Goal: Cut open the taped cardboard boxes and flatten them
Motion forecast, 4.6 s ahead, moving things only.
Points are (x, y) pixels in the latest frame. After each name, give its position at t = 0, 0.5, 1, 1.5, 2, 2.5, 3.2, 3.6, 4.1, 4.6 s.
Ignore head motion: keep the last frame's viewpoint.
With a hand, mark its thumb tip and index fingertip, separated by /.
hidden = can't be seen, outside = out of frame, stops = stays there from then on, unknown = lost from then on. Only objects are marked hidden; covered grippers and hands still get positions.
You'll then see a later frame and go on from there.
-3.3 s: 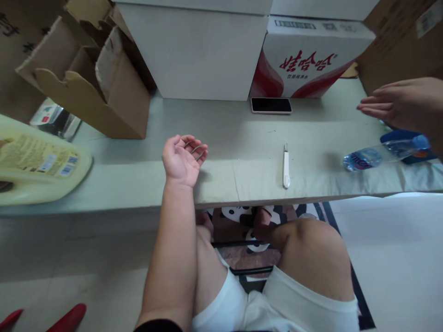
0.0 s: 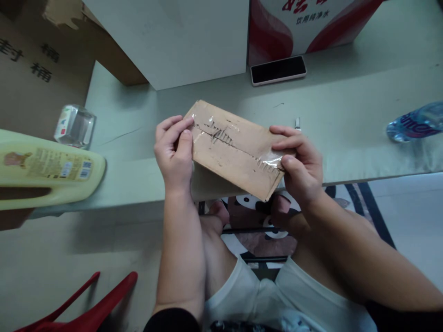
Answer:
small taped cardboard box: (235, 150) (218, 130) (250, 86) (249, 132) (240, 151) (239, 151) (241, 151) stops
white utility knife: (298, 124) (298, 124) (298, 124) (298, 124) (298, 140) (307, 129) (316, 193) (312, 192) (330, 194) (368, 155)
left hand: (187, 129)/(191, 122) (153, 135)/(155, 122) (191, 122)/(216, 137) (196, 129)/(193, 121) (201, 135)/(199, 124) (203, 135)/(200, 124) (202, 133)/(201, 125) (201, 133)/(203, 127) (199, 136)/(203, 124) (198, 135)/(202, 123)
right hand: (281, 158)/(272, 152) (277, 140)/(262, 143) (274, 165)/(274, 118) (281, 155)/(268, 143) (289, 155)/(293, 142) (293, 154)/(294, 127) (307, 189)/(284, 182) (291, 187)/(281, 184) (299, 190)/(289, 189) (403, 146)/(383, 156)

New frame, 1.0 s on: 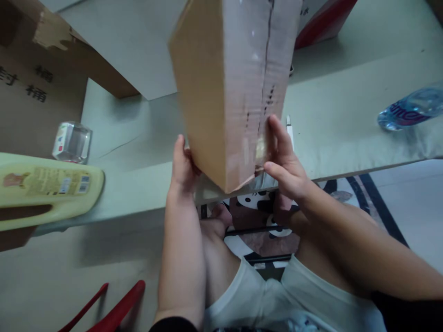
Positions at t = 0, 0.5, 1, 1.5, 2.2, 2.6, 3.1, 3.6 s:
small taped cardboard box: (232, 92) (231, 137) (229, 154) (229, 154) (231, 154) (231, 153) (232, 156) (234, 155)
white utility knife: (289, 131) (289, 131) (291, 138) (294, 128) (301, 193) (299, 191) (316, 192) (350, 150)
left hand: (182, 130)/(209, 142) (186, 136)/(184, 128) (191, 142)/(189, 131) (192, 142)/(190, 132) (192, 140)/(190, 132) (190, 141)/(193, 134) (190, 143)/(193, 131) (188, 143)/(192, 130)
right hand: (263, 167)/(260, 120) (268, 156)/(257, 145) (282, 153)/(287, 140) (283, 154)/(281, 127) (292, 189)/(273, 183) (281, 188)/(270, 185) (288, 190)/(278, 190) (381, 141)/(363, 151)

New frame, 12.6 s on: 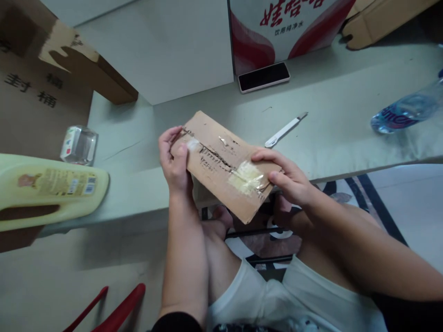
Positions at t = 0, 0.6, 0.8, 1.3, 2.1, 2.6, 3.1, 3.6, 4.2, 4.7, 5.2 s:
white utility knife: (285, 130) (280, 133) (280, 134) (277, 135) (319, 133) (304, 198) (293, 200) (299, 205) (313, 210) (329, 208) (338, 146)
left hand: (181, 146)/(173, 130) (185, 144)/(179, 135) (185, 145)/(179, 137) (186, 144)/(179, 136) (186, 144)/(180, 135) (186, 144)/(180, 136) (188, 144)/(181, 136) (190, 144)/(183, 135) (190, 143)/(183, 136) (190, 142)/(183, 136) (145, 146)/(173, 149)
right hand: (269, 173)/(251, 161) (269, 154)/(273, 149) (270, 158)/(270, 149) (279, 154)/(272, 145) (316, 147)/(313, 143) (311, 213)/(295, 199) (303, 223)/(285, 211) (304, 221)/(288, 218) (320, 225)/(303, 222) (363, 222)/(344, 223) (318, 137)/(301, 131)

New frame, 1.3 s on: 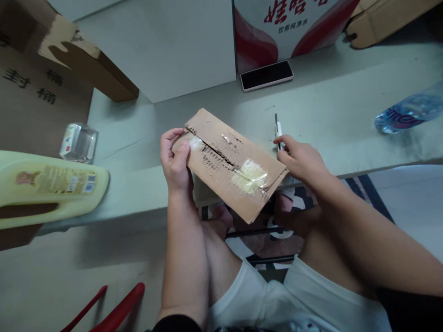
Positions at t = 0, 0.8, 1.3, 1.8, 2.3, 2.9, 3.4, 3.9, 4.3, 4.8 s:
small taped cardboard box: (232, 166) (232, 164) (233, 165) (232, 165) (232, 167) (232, 167) (233, 166) (226, 173) (214, 183) (218, 164)
white utility knife: (279, 134) (325, 131) (308, 198) (299, 200) (306, 204) (321, 210) (337, 208) (344, 145) (301, 150) (318, 155)
left hand: (188, 142)/(181, 134) (188, 142)/(181, 133) (188, 142)/(182, 134) (190, 142)/(183, 134) (192, 142)/(185, 133) (192, 141)/(185, 133) (192, 140)/(185, 134) (146, 143)/(174, 147) (143, 150)/(157, 169) (137, 148)/(164, 161)
right hand: (281, 153)/(274, 145) (322, 145)/(318, 141) (317, 213)/(300, 199) (310, 223)/(291, 210) (311, 221)/(294, 217) (328, 224)/(311, 222) (373, 222)/(353, 223) (323, 135)/(305, 129) (273, 156)/(269, 151) (274, 169)/(265, 137)

